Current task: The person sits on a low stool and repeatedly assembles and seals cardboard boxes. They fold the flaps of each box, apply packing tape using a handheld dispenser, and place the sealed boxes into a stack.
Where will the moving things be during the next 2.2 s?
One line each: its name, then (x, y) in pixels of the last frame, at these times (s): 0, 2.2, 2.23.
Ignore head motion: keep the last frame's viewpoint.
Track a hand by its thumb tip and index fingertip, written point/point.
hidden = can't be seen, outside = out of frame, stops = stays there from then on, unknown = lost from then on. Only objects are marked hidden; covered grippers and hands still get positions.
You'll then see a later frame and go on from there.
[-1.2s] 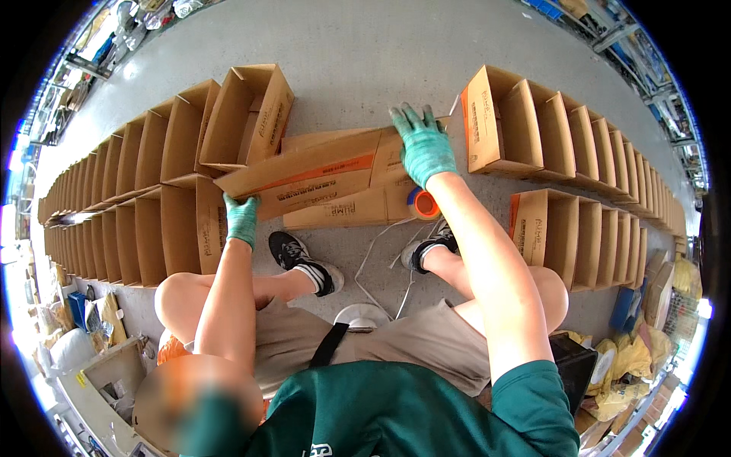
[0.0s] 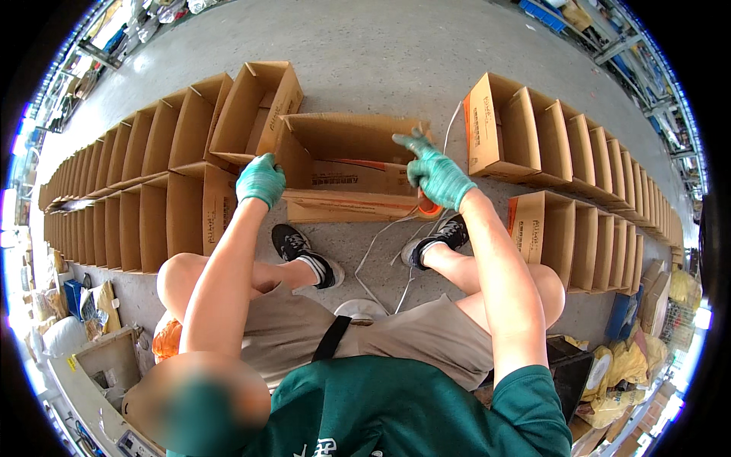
brown cardboard box with orange print: (348, 163) (359, 187) (364, 186)
orange and blue tape dispenser: (428, 205) (446, 192) (452, 191)
left hand: (279, 166)/(273, 163) (296, 179)/(282, 164) (295, 180)/(281, 165)
right hand: (420, 177)/(415, 178) (424, 191)/(426, 190) (425, 190)/(427, 187)

